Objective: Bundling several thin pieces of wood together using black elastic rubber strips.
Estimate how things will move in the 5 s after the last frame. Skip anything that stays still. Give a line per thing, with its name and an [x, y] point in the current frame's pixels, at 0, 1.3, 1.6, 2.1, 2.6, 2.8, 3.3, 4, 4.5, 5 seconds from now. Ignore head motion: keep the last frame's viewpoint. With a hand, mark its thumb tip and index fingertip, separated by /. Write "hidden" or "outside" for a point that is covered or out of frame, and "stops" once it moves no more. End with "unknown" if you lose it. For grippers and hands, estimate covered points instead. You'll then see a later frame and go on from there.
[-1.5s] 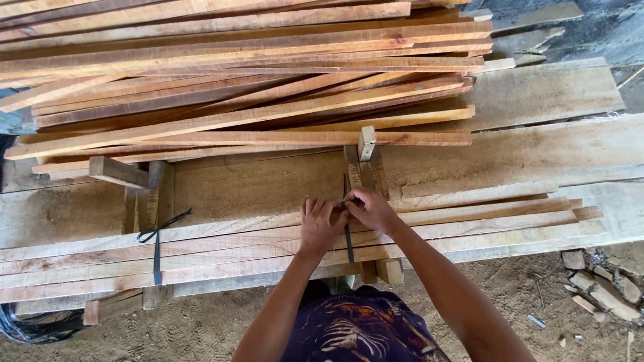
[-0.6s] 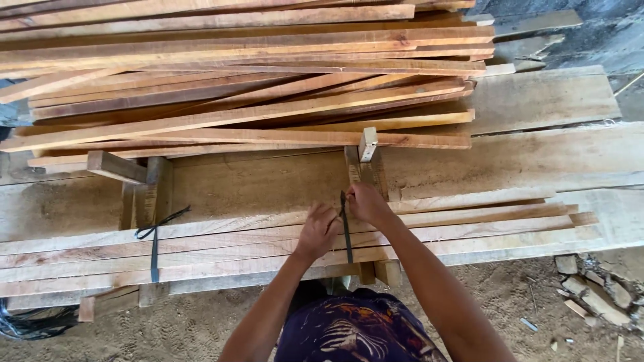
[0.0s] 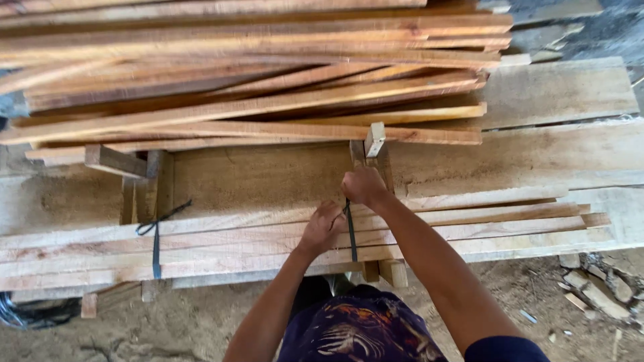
bundle of thin wooden slats: [270, 244] [261, 231] [262, 228] [259, 230] [264, 211] [266, 202] [257, 195] [256, 190] [257, 192] [270, 196]
black rubber strip: [351, 228] [355, 194] [358, 204] [356, 202] [357, 180] [358, 179] [360, 178] [362, 177] [362, 178] [356, 177]
left hand: [344, 211]/[338, 224] [216, 226]/[207, 200] [232, 257]/[214, 216] [205, 236]/[215, 223] [206, 231]/[225, 192] [201, 224]/[220, 180] [204, 208]/[200, 178] [251, 201]/[237, 171] [250, 203]/[236, 171] [248, 207]/[237, 172]
right hand: [345, 181]/[358, 192] [327, 231]/[339, 200] [346, 242]/[331, 209] [348, 239]/[332, 206] [351, 223]/[334, 183] [357, 223]/[345, 171] [326, 203]/[328, 164] [288, 200]/[297, 168] [288, 203]/[295, 170] [336, 201]/[330, 168]

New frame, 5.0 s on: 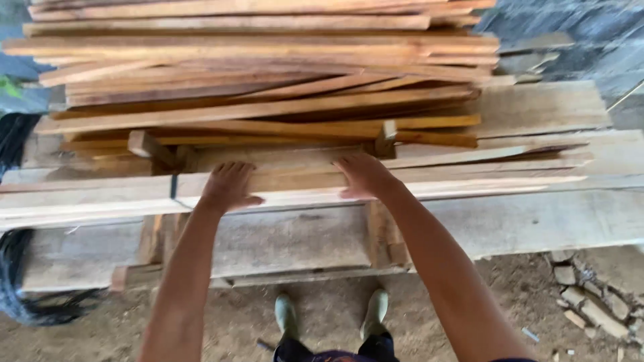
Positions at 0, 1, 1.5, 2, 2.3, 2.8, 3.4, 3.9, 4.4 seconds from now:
bundle of thin wooden slats: [287, 186] [272, 191] [276, 192] [273, 192] [270, 193] [271, 192] [273, 191] [261, 191] [265, 192]
black rubber strip: [363, 173] [352, 173] [354, 173] [351, 173] [351, 185] [346, 185] [349, 185] [348, 173] [356, 181]
left hand: [261, 202]/[254, 168] [404, 194]/[388, 168] [406, 195]/[388, 169] [403, 195]/[387, 168] [413, 202]/[408, 165] [418, 191]/[419, 162] [427, 173]/[425, 164] [394, 194]/[397, 156] [262, 208]/[259, 168]
right hand: [344, 196]/[338, 167] [430, 195]/[444, 164] [429, 195]/[447, 165] [442, 192]/[455, 161] [443, 192]/[454, 160] [463, 193]/[465, 154] [461, 194]/[472, 159] [464, 194]/[477, 157] [408, 195]/[420, 157]

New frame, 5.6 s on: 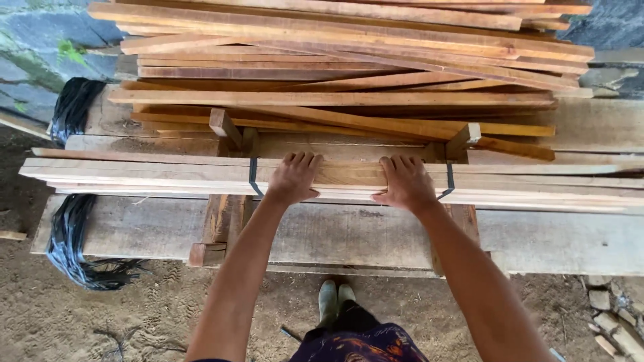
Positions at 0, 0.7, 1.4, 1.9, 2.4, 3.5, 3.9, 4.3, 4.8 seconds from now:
bundle of thin wooden slats: [350, 180] [349, 176] [315, 191] [312, 193] [320, 184] [245, 190] [254, 188] [284, 186] [275, 188]
black rubber strip: [450, 178] [447, 180] [409, 195] [387, 196] [392, 187] hidden hidden hidden hidden
left hand: [312, 195]/[319, 158] [320, 193]/[319, 159] [167, 196]/[156, 158] [171, 194]/[162, 160] [169, 192]/[160, 157] [102, 163]/[101, 163] [19, 152]/[46, 143] [67, 160]/[81, 152] [63, 161]/[77, 159]
right hand: [375, 194]/[384, 162] [367, 200]/[381, 164] [233, 200]/[246, 164] [235, 198]/[246, 168] [233, 195]/[245, 164] [164, 193]/[186, 159] [135, 192]/[133, 154] [116, 187]/[122, 152] [96, 191]/[117, 157]

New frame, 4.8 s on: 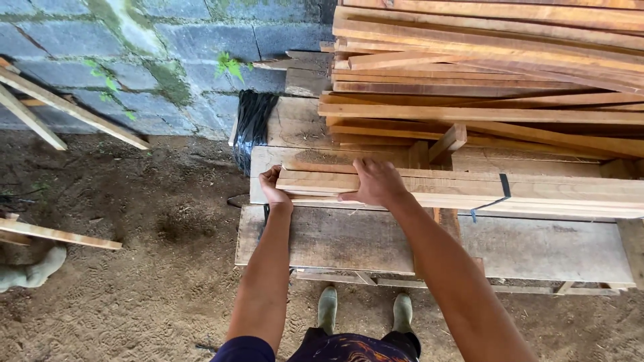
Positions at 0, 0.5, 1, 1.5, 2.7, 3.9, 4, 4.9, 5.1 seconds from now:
bundle of thin wooden slats: [602, 197] [603, 196] [608, 201] [612, 200] [591, 186] [544, 194] [544, 191] [544, 202] [552, 221]
left hand: [263, 172]/[274, 170] [274, 155]/[286, 156] [350, 167]/[337, 164] [349, 166]/[341, 165] [449, 191]/[445, 160] [506, 207]/[508, 171] [504, 205]/[508, 171] [503, 215]/[499, 181] [510, 236]/[505, 200]
right hand: [343, 201]/[361, 168] [341, 197]/[360, 169] [364, 200]/[367, 166] [443, 207]/[468, 181] [556, 197]/[585, 171] [576, 209]/[587, 178] [574, 209]/[593, 180] [578, 219]/[585, 189] [587, 240]/[594, 211]

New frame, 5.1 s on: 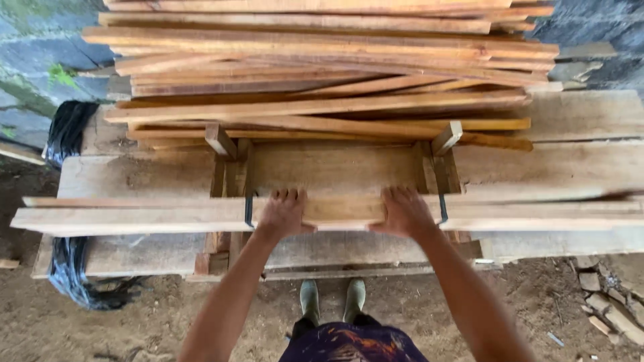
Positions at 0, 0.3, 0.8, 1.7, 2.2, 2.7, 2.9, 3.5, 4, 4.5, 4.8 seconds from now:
bundle of thin wooden slats: [345, 213] [345, 204] [338, 186] [339, 186] [336, 186] [338, 184] [338, 177] [336, 175] [338, 167] stops
black rubber strip: [443, 209] [442, 195] [422, 183] [423, 184] [419, 185] [424, 182] [428, 170] [428, 167] [435, 155] stops
left hand: [311, 231]/[300, 196] [310, 219]/[297, 190] [307, 190]/[296, 163] [312, 211]/[298, 172] [293, 188]/[299, 173] [284, 207]/[296, 171] [285, 204]/[296, 164] [283, 198]/[292, 169] [282, 177]/[287, 149] [305, 183]/[303, 147] [309, 181]/[301, 149]
right hand: [371, 230]/[386, 199] [367, 215]/[383, 188] [366, 188]/[377, 162] [358, 216]/[375, 174] [382, 208]/[372, 173] [385, 202]/[373, 167] [385, 198]/[372, 156] [391, 197]/[374, 160] [385, 175]/[380, 146] [367, 178]/[373, 145] [370, 177]/[377, 146]

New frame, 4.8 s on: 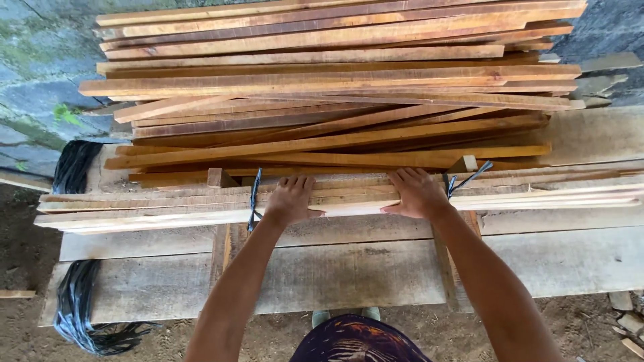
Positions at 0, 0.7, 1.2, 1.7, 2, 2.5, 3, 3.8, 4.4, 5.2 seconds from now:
bundle of thin wooden slats: [349, 194] [349, 198] [348, 197] [349, 193] [349, 193] [353, 226] [354, 247] [346, 220] [343, 219] [343, 215]
black rubber strip: [450, 186] [446, 189] [444, 187] [447, 184] [449, 186] [459, 222] [456, 239] [435, 217] [433, 216] [432, 211]
left hand: [320, 214]/[311, 181] [330, 211]/[311, 183] [331, 211]/[312, 172] [328, 208]/[303, 184] [330, 210]/[305, 182] [331, 244]/[306, 218] [330, 259]/[304, 231] [324, 227]/[305, 199] [319, 226]/[307, 201] [321, 224]/[306, 196]
right hand: [385, 210]/[391, 177] [377, 209]/[391, 177] [376, 210]/[385, 161] [378, 208]/[398, 180] [379, 209]/[399, 179] [386, 242]/[406, 212] [382, 260]/[403, 229] [379, 225]/[390, 196] [379, 222]/[388, 201] [376, 218]/[386, 191]

